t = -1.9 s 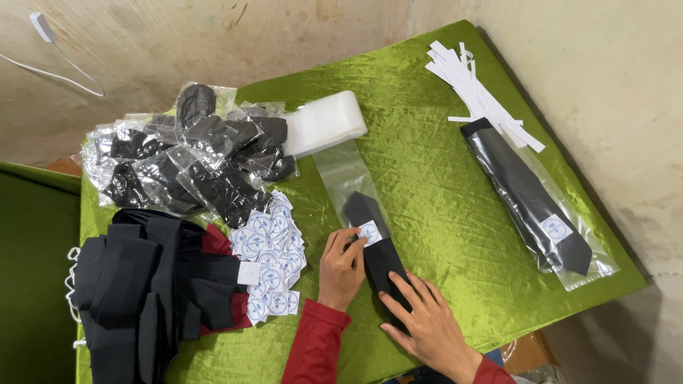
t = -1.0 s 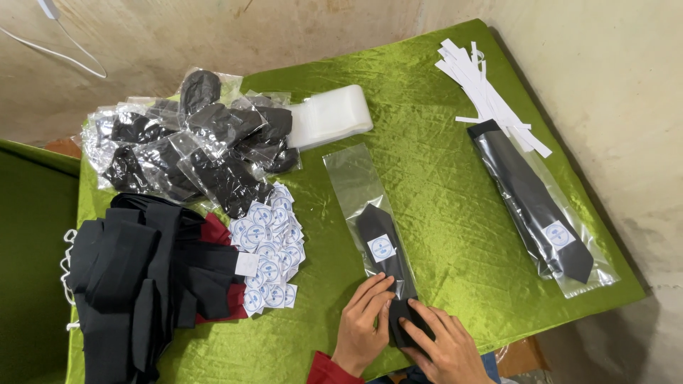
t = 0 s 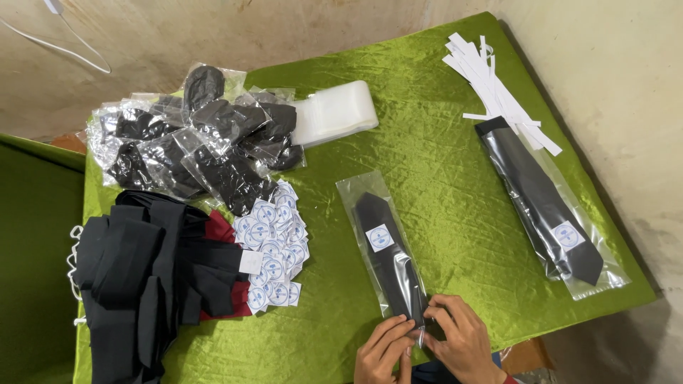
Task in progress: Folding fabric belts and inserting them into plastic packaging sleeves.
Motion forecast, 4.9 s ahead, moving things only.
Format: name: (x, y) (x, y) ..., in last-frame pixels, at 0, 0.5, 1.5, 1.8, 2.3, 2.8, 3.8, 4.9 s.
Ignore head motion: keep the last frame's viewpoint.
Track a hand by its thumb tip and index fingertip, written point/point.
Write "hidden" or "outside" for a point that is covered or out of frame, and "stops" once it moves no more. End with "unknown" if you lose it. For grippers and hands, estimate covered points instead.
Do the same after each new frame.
black tie with white logo label: (391, 263) (386, 261) (374, 255) (371, 257) (375, 259) (377, 257) (450, 301) (367, 211)
clear plastic sleeve: (384, 254) (382, 255) (374, 255) (372, 259) (377, 262) (378, 261) (461, 298) (369, 209)
left hand: (409, 341)/(416, 342) (409, 342)/(414, 339) (414, 342)/(410, 316) (408, 337)/(409, 318) (405, 337)/(409, 322) (407, 337)/(410, 321) (401, 322)/(403, 263) (365, 220)/(349, 193)
right hand: (415, 323)/(429, 315) (409, 333)/(423, 320) (411, 352)/(386, 307) (385, 312)/(364, 270) (369, 225)/(356, 196) (387, 204)/(383, 184) (447, 290)/(406, 264) (385, 217)/(386, 192)

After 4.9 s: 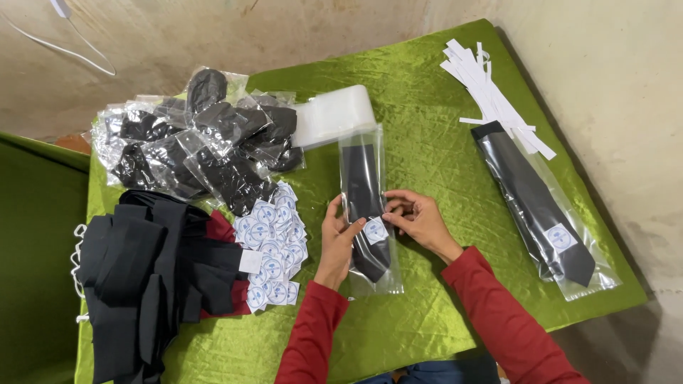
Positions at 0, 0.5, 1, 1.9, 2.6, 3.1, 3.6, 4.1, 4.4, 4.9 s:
black tie with white logo label: (366, 211) (368, 213) (381, 224) (394, 216) (537, 187) (533, 188) (533, 185) (535, 182) (537, 177) (544, 176)
clear plastic sleeve: (368, 210) (371, 213) (385, 222) (400, 213) (542, 185) (539, 188) (537, 185) (538, 182) (541, 177) (546, 176)
left hand: (364, 220)/(348, 194) (365, 218)/(350, 195) (391, 243)/(358, 200) (389, 315)/(374, 283) (387, 317)/(388, 295) stops
right hand: (384, 218)/(385, 193) (389, 207)/(386, 202) (384, 208)/(391, 213) (402, 197)/(403, 199) (537, 163)/(540, 175) (513, 207)/(528, 161) (522, 212)/(527, 169) (528, 208)/(539, 171) (537, 206)/(547, 175) (564, 188)/(566, 170)

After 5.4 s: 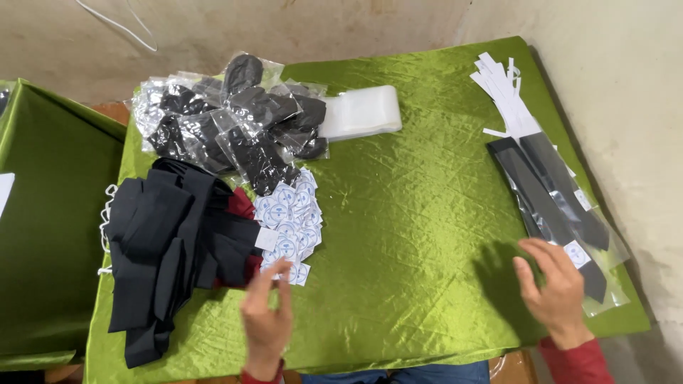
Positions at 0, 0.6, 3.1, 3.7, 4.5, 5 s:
plain black tie: (157, 221) (157, 211) (262, 188) (304, 136) (459, 108) (428, 121)
left hand: (287, 276)/(289, 265) (168, 227)/(143, 214) unknown
right hand: (517, 260)/(521, 247) (463, 280)/(465, 272) (407, 203)/(406, 197) (461, 196)/(464, 186) (576, 79)/(546, 77) outside

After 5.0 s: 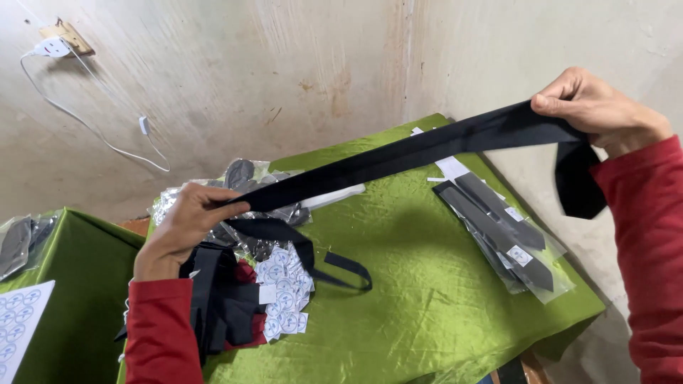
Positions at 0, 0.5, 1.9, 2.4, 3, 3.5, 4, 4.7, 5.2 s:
plain black tie: (352, 171) (355, 150) (403, 244) (489, 320) (465, 286) (396, 258) (399, 252) (421, 266) (425, 269)
left hand: (249, 213)/(252, 199) (176, 221)/(166, 200) (182, 248)/(170, 239) (333, 222)/(325, 221) (497, 339)/(474, 274) (446, 300)/(429, 285) (422, 288)/(411, 279) (298, 253)/(276, 241) (301, 263)/(289, 243)
right hand: (526, 107)/(547, 126) (652, 36)/(648, 83) unknown

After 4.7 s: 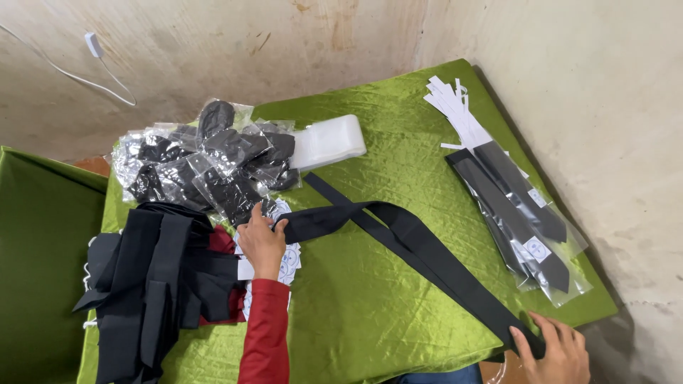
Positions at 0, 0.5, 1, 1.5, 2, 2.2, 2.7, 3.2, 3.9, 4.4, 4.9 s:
plain black tie: (422, 247) (425, 251) (403, 263) (402, 260) (426, 259) (426, 260) (428, 264) (419, 241) (404, 244) (401, 253) (396, 250)
left hand: (283, 220)/(260, 205) (287, 233)/(274, 208) (253, 185)/(249, 169) (270, 177)/(267, 160) (308, 181)/(309, 168) (316, 177)/(318, 171) (333, 185)/(321, 172) (292, 173)/(291, 170) (306, 183)/(301, 179) (341, 198)/(341, 212) (325, 197)/(342, 197)
right hand: (512, 330)/(528, 316) (529, 339)/(549, 345) (557, 337)/(562, 341) (563, 336)/(565, 333) (579, 347)/(574, 338) (577, 347)/(570, 336) (562, 338)/(563, 338) (573, 336)/(568, 335) (555, 343)/(539, 323) (343, 205)/(347, 200) (355, 187)/(344, 184)

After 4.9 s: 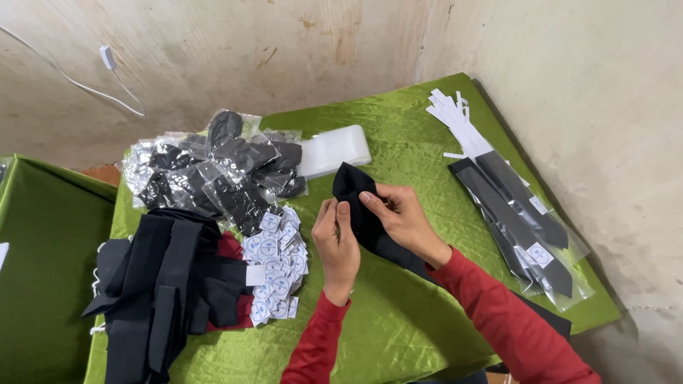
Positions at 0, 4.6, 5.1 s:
plain black tie: (406, 256) (344, 313) (340, 310)
right hand: (365, 195)/(354, 191) outside/(324, 373) outside

